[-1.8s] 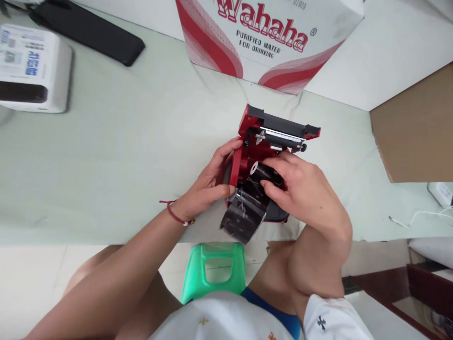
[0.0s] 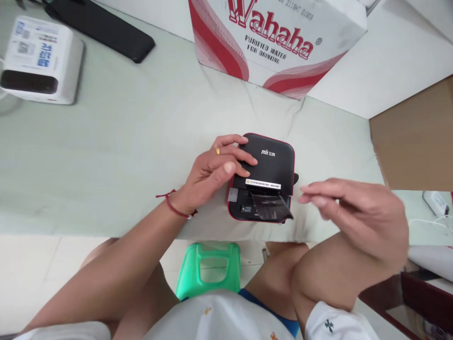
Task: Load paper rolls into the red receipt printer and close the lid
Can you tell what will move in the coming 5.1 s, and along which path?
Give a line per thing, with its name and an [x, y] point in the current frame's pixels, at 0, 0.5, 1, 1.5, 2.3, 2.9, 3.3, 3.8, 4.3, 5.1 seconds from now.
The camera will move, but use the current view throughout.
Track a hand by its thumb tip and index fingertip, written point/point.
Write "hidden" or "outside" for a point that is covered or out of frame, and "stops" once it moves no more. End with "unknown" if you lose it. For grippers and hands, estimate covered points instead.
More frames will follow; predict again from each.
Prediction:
red and black receipt printer: [262, 177] [262, 176] [262, 177] [262, 177] [267, 169] [264, 169] [264, 169] stops
black paper roll with narrow core: hidden hidden hidden hidden [257, 175] [321, 185] [307, 184] stops
black paper roll with wide core: [296, 178] [296, 178] [296, 178] [296, 178] [296, 178] [296, 178] [296, 178] [340, 288] [255, 178] [239, 188]
left hand: [233, 168]/[250, 178] [246, 186]/[235, 120] [242, 199]/[248, 136] [237, 204]/[234, 130] [240, 200]/[246, 142] [237, 196]/[246, 142] [239, 192]/[247, 141] [241, 191]/[247, 142] [244, 192]/[248, 143] [240, 163]/[250, 117]
right hand: [307, 194]/[294, 193] [276, 178]/[286, 138] [281, 179]/[282, 146] [278, 242]/[247, 239] [269, 172]/[262, 166] [320, 188]/[316, 183] [296, 181]/[285, 170] [336, 263]/[303, 249] [272, 177]/[260, 161] [281, 230]/[260, 228]

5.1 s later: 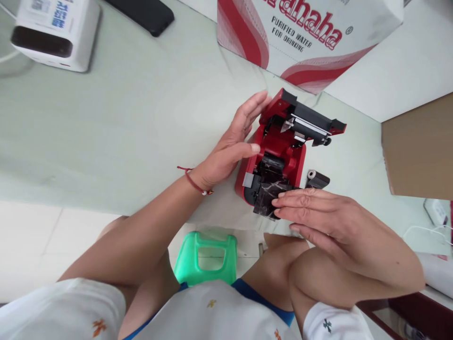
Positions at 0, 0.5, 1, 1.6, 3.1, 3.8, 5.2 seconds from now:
red and black receipt printer: [280, 156] [275, 166] [275, 168] [275, 169] [275, 161] [275, 161] [276, 157]
black paper roll with narrow core: [318, 179] [318, 179] [318, 179] [318, 179] [318, 179] [329, 212] [271, 161]
black paper roll with wide core: [273, 166] hidden hidden hidden [312, 179] [307, 174] [307, 174]
left hand: [263, 148]/[273, 103] [250, 155]/[271, 172] [259, 191]/[272, 176] [253, 187]/[255, 119] [227, 149]/[233, 147] [233, 159]/[238, 162] [246, 118]/[268, 91]
right hand: [295, 220]/[272, 217] [293, 218]/[268, 222] [292, 222]/[273, 220] [288, 219]/[271, 216] [313, 177]/[308, 171] [326, 217]/[314, 209] [345, 157]/[337, 136]

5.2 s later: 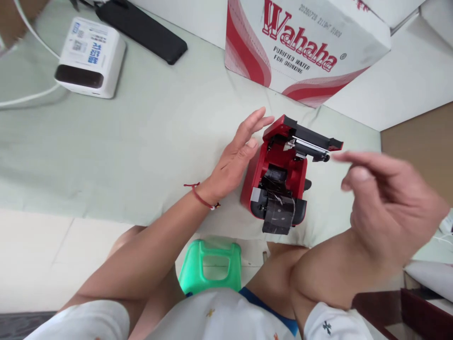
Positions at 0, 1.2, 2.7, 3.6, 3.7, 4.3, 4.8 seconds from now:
red and black receipt printer: [280, 171] [282, 180] [284, 171] stops
black paper roll with narrow core: [276, 176] hidden [277, 176] [310, 201] stops
black paper roll with wide core: [307, 184] [307, 184] hidden [304, 184] [306, 186] [277, 179] [278, 175]
left hand: [254, 141]/[272, 115] [262, 197]/[272, 180] [259, 197]/[270, 147] [259, 192]/[269, 147] [259, 193]/[269, 147] [261, 194]/[272, 148] [260, 195]/[268, 138]
right hand: [343, 174]/[335, 155] [303, 210]/[285, 204] [281, 179]/[272, 172] [299, 188]/[290, 177] [301, 194]/[293, 188] [281, 183]/[268, 170] [296, 178]/[282, 174]

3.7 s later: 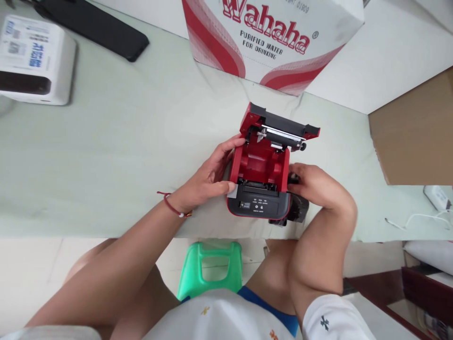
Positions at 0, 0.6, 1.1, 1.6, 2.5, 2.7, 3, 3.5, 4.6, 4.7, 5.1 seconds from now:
red and black receipt printer: [263, 167] [264, 165] [261, 165] [262, 172] [259, 176] [260, 176] [263, 168] stops
black paper roll with narrow core: [299, 194] [299, 194] [299, 194] [299, 194] [299, 194] [299, 194] [299, 194] hidden [307, 177] [306, 181] [321, 235]
black paper roll with wide core: [293, 178] [257, 175] [252, 171] [256, 194] [256, 194] [256, 194] [256, 194] [260, 169] [294, 178] stops
left hand: [237, 192]/[245, 141] [239, 193]/[247, 142] [239, 194]/[241, 132] [234, 182]/[245, 129] [239, 201]/[249, 157] [237, 202]/[236, 133] [236, 198]/[237, 137] [238, 199]/[247, 147] [236, 193]/[243, 139] stops
right hand: [289, 188]/[280, 182] [262, 179]/[249, 166] [273, 172]/[259, 170] [305, 164]/[289, 154] [295, 185]/[279, 184] [299, 197]/[277, 194] [307, 193]/[287, 191] [270, 170]/[261, 163] [308, 180]/[302, 171] [308, 184]/[301, 177] [323, 227]/[305, 214]

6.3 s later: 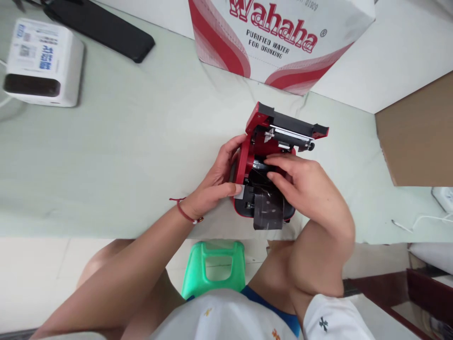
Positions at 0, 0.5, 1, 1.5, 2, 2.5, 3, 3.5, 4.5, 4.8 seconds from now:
red and black receipt printer: [270, 164] [271, 171] [266, 175] [266, 175] [268, 175] [270, 165] stops
black paper roll with narrow core: [265, 170] [264, 172] hidden hidden hidden [263, 169] [281, 175] [289, 234] stops
black paper roll with wide core: [300, 180] [300, 180] [300, 180] [300, 180] [300, 180] [300, 180] [300, 180] [300, 180] [434, 256] [276, 190]
left hand: [244, 196]/[247, 136] [237, 184]/[237, 124] [220, 176]/[253, 181] [245, 200]/[252, 182] [244, 198]/[242, 133] [241, 196]/[248, 139] [242, 197]/[249, 140] [240, 192]/[250, 140] [240, 189]/[250, 141] [242, 188]/[251, 141]
right hand: [274, 172]/[261, 168] [320, 147]/[305, 132] [304, 188]/[286, 189] [302, 188]/[286, 191] [289, 221]/[268, 216] [273, 165]/[264, 160] [284, 182]/[275, 170] [327, 176]/[316, 177] [418, 243]/[366, 217] [278, 204]/[271, 191]

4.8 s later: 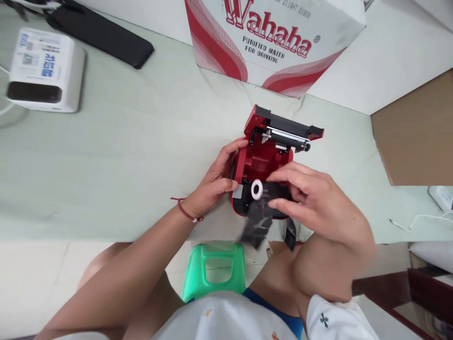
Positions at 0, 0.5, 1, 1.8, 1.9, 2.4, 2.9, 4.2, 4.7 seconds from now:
red and black receipt printer: [268, 165] [263, 165] [264, 164] [263, 166] [263, 166] [262, 174] [264, 176] [263, 177] [266, 168]
black paper roll with wide core: [269, 191] [268, 171] [265, 168] [261, 167] [262, 168] [261, 177] [267, 209] [263, 213] [263, 174]
left hand: [239, 190]/[247, 143] [240, 192]/[248, 143] [239, 192]/[247, 143] [238, 175]/[233, 111] [236, 167]/[234, 106] [238, 161]/[265, 107] [240, 183]/[261, 191] [238, 199]/[235, 138] [242, 200]/[245, 146]
right hand: [275, 204]/[267, 192] [272, 177]/[261, 166] [270, 172]/[260, 160] [276, 197]/[257, 198] [274, 197]/[259, 209] [277, 213]/[262, 230] [281, 200]/[270, 206] [281, 230]/[255, 231] [266, 172]/[254, 166]

